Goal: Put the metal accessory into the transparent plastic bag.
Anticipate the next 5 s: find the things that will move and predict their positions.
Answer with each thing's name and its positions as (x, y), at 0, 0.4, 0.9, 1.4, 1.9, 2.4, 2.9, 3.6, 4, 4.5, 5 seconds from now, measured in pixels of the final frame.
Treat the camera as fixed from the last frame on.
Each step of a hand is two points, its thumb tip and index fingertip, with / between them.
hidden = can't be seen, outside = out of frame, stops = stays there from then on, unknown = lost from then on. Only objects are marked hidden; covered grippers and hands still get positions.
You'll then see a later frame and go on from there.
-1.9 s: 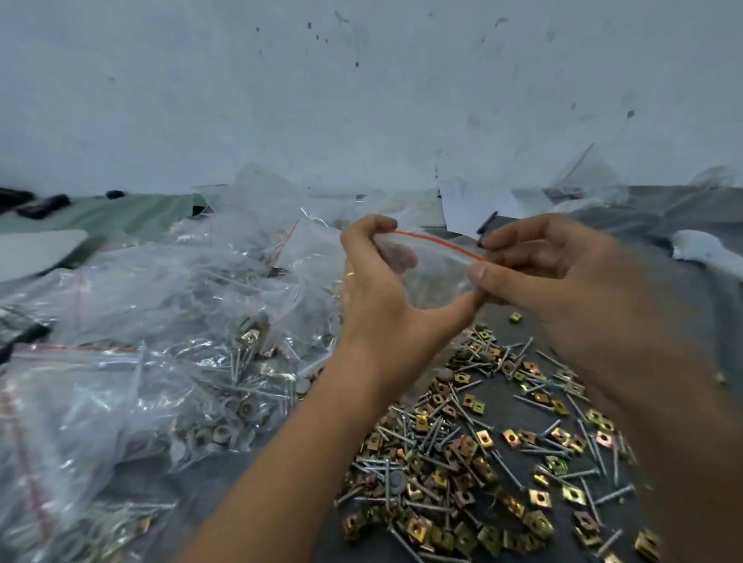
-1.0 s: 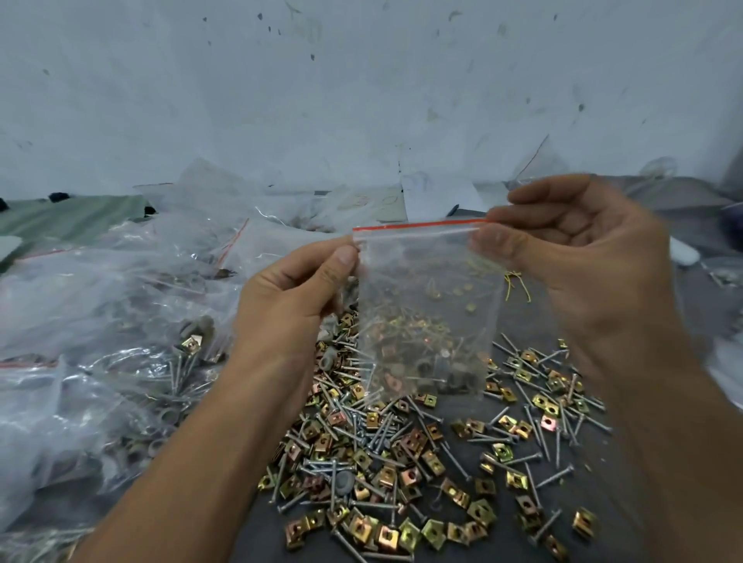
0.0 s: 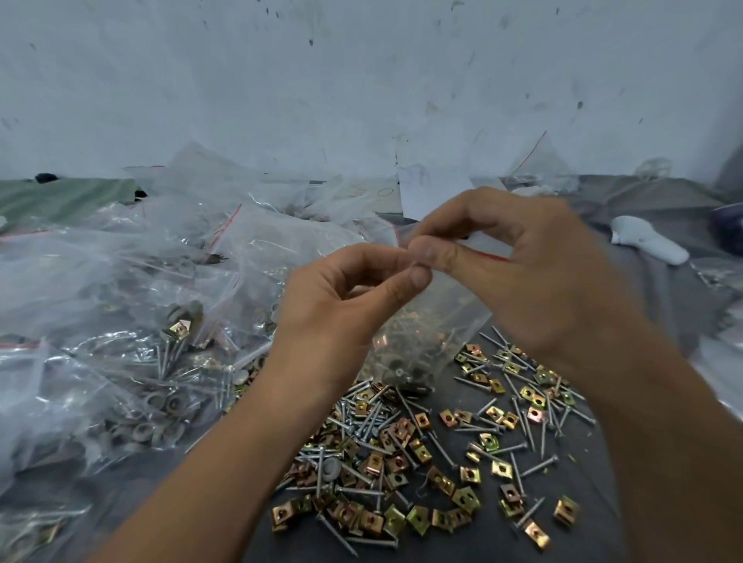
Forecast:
clear zip bag filled with hardware: (427, 319) (437, 308) (421, 315) (411, 315) (430, 314) (421, 319) (419, 322) (419, 321) (419, 324) (408, 325) (418, 323)
left hand: (420, 282)/(418, 268) (409, 268)/(413, 269) (392, 257)/(390, 248) (374, 254)/(367, 246) (375, 257)/(368, 253) (380, 259)/(375, 253) (386, 267)/(384, 262) (397, 269)/(389, 259) (391, 269)/(385, 261) (400, 273)/(396, 258) (386, 266)/(389, 266)
right hand: (416, 247)/(413, 244) (457, 195)/(457, 196) (421, 263)/(430, 253) (456, 270)/(460, 263) (464, 253)/(471, 243) (419, 265)/(427, 256) (414, 271)/(421, 261) (439, 269)/(443, 260) (433, 269)/(440, 259) (418, 269)/(425, 261) (446, 263)/(448, 251)

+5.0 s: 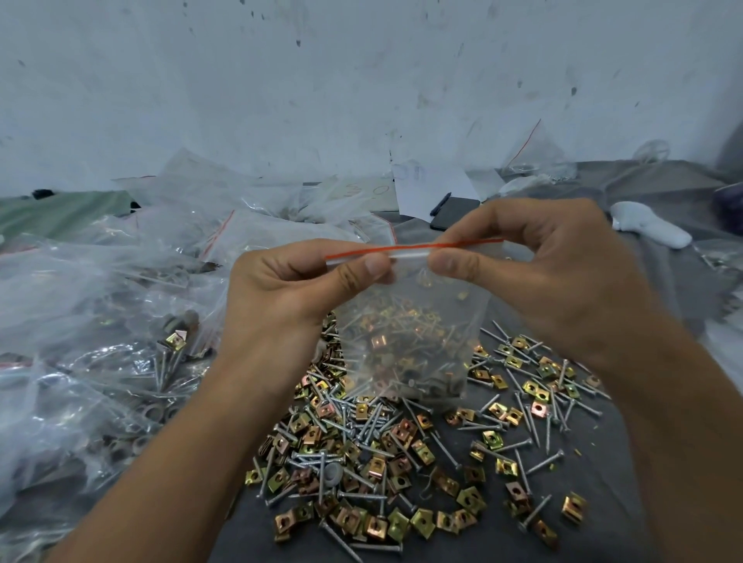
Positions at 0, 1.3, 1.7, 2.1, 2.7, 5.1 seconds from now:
clear zip bag filled with hardware: (412, 323) (477, 251) (417, 276) (405, 285) (393, 312) hidden
left hand: (376, 266)/(381, 266) (473, 337)/(476, 330) (389, 293)/(403, 302) (326, 275)/(352, 281) (302, 266)/(316, 290) unknown
right hand: (436, 261)/(439, 248) (546, 199)/(532, 200) (451, 267)/(444, 262) (443, 313)/(441, 301) (432, 365)/(428, 350) outside

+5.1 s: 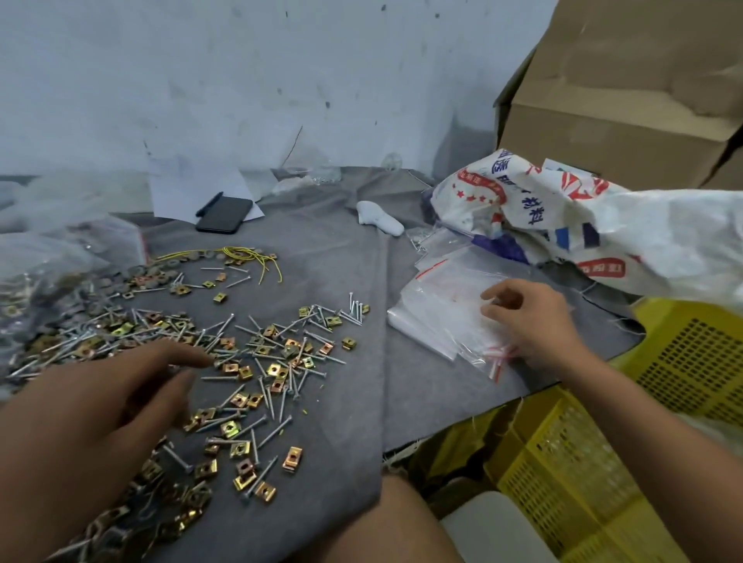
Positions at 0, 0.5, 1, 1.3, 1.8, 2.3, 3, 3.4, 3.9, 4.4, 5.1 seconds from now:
clear zip bag with red seal: (476, 319) (454, 274) (278, 323) (262, 335) (135, 322) (25, 299) (75, 306) (50, 308) (92, 312) (100, 314) (119, 317)
right hand: (483, 310)/(484, 302) (452, 231)/(450, 227) (295, 260)/(294, 226) (313, 265)/(299, 246) (376, 256)/(394, 244) outside/(20, 268) (77, 302)/(52, 266) (61, 296)/(13, 243) (111, 290)/(80, 262) (80, 280)/(96, 267) (76, 348)/(127, 297)

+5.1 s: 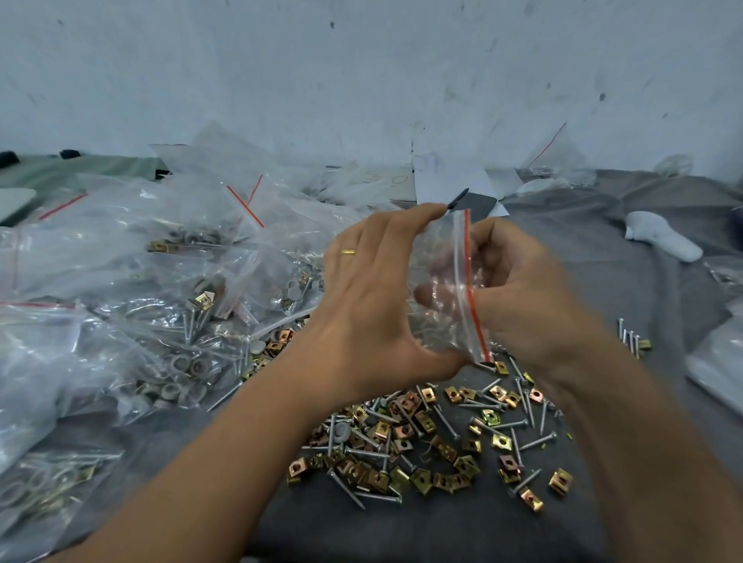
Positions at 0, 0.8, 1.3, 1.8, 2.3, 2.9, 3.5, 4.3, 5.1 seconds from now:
clear zip bag with red seal: (447, 284) (466, 310) (441, 287) (440, 294) (404, 253) (415, 292) (418, 288) stops
silver screw: hidden hidden hidden hidden hidden (489, 325) (427, 285) hidden hidden
silver screw: hidden hidden hidden hidden hidden hidden hidden (480, 337) (481, 321)
left hand: (472, 351)/(435, 213) (500, 393)/(460, 222) (462, 345)/(452, 224) (457, 340)/(469, 240) (403, 300)/(406, 198) (419, 344)/(427, 237) (429, 338)/(432, 234) (428, 338)/(431, 244) (425, 340)/(429, 242)
right hand: (418, 302)/(452, 269) (415, 292)/(435, 260) (449, 282)/(468, 240) (449, 305)/(442, 246) (494, 350)/(479, 335) (494, 323)/(498, 320) (434, 293)/(444, 271) (482, 342)/(491, 345) (481, 327)/(485, 337)

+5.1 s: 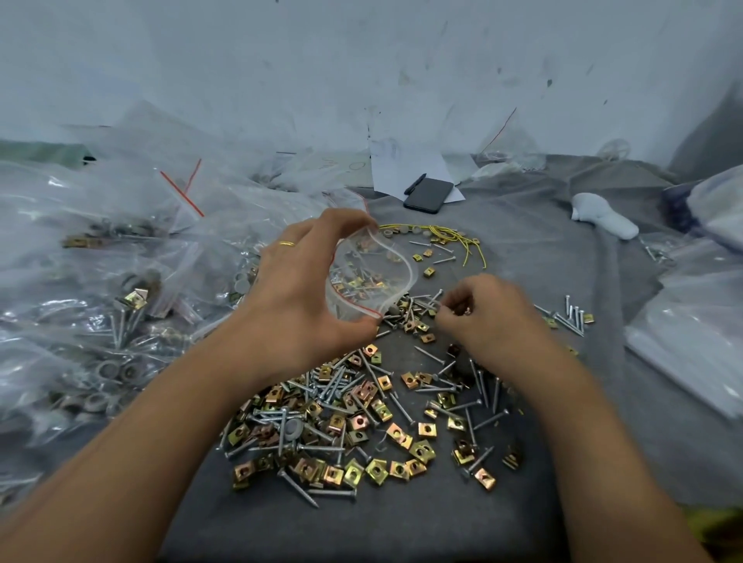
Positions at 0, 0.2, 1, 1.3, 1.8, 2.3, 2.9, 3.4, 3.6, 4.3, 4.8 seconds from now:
clear zip bag with red seal: (369, 274) (376, 279) (361, 265) (362, 266) (362, 268) (373, 273) (366, 271) (333, 246) (335, 247) stops
silver screw: (437, 304) (437, 244) hidden hidden hidden hidden hidden hidden hidden hidden hidden
silver screw: hidden hidden hidden hidden (573, 314) (457, 250) hidden hidden hidden hidden hidden
left hand: (375, 327)/(377, 225) (382, 331)/(385, 227) (377, 317)/(367, 215) (379, 321)/(368, 220) (376, 321)/(367, 221) (385, 326)/(381, 219) (381, 315)/(369, 222) (345, 277)/(321, 204) (351, 279)/(326, 201) (353, 285)/(328, 204) (355, 285)/(331, 206)
right hand: (437, 310)/(440, 321) (447, 257)/(442, 257) (560, 299)/(555, 298) (563, 303)/(564, 294) (575, 332)/(586, 330) (465, 269)/(464, 271) (390, 238)/(393, 230) (361, 393)/(365, 370) (360, 389)/(361, 379) (350, 390)/(356, 383) (340, 404)/(350, 388)

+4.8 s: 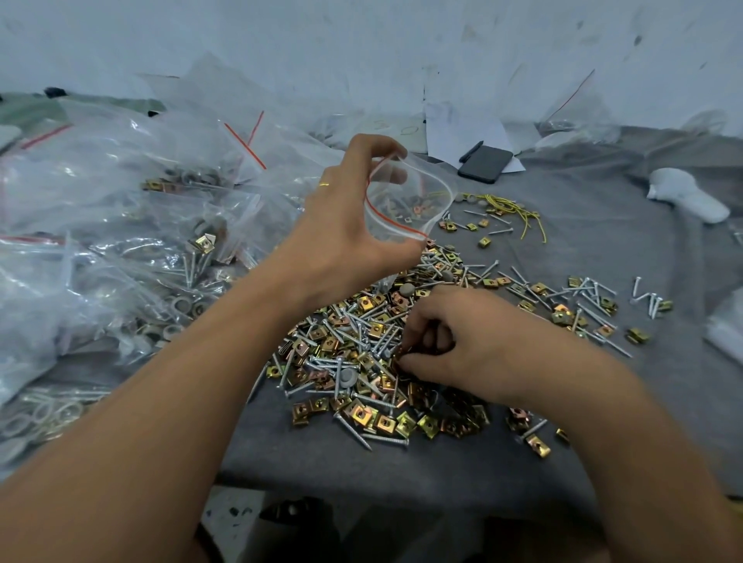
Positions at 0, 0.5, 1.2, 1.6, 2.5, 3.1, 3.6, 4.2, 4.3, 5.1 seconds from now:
clear zip bag with red seal: (406, 204) (407, 202) (408, 205) (407, 204) (407, 204) (407, 205) (408, 204) (413, 215) (425, 223) (445, 243)
handful of brass clip nuts: hidden (425, 313) (447, 333) (442, 338) (449, 318) hidden hidden (518, 265) (537, 258) (518, 205)
left hand: (418, 243)/(400, 159) (418, 241)/(398, 156) (421, 246)/(402, 161) (418, 246)/(401, 159) (417, 244)/(399, 162) (418, 246)/(400, 165) (418, 246)/(399, 168) (424, 258)/(413, 172) (433, 272)/(428, 178) (449, 289)/(453, 188)
right hand: (393, 360)/(402, 347) (411, 320)/(417, 324) (408, 368)/(401, 344) (404, 366)/(394, 353) (408, 348)/(412, 332) (443, 290)/(429, 305) (412, 339)/(415, 325) (532, 238)/(505, 228) (545, 229)/(510, 209) (507, 216)/(475, 196)

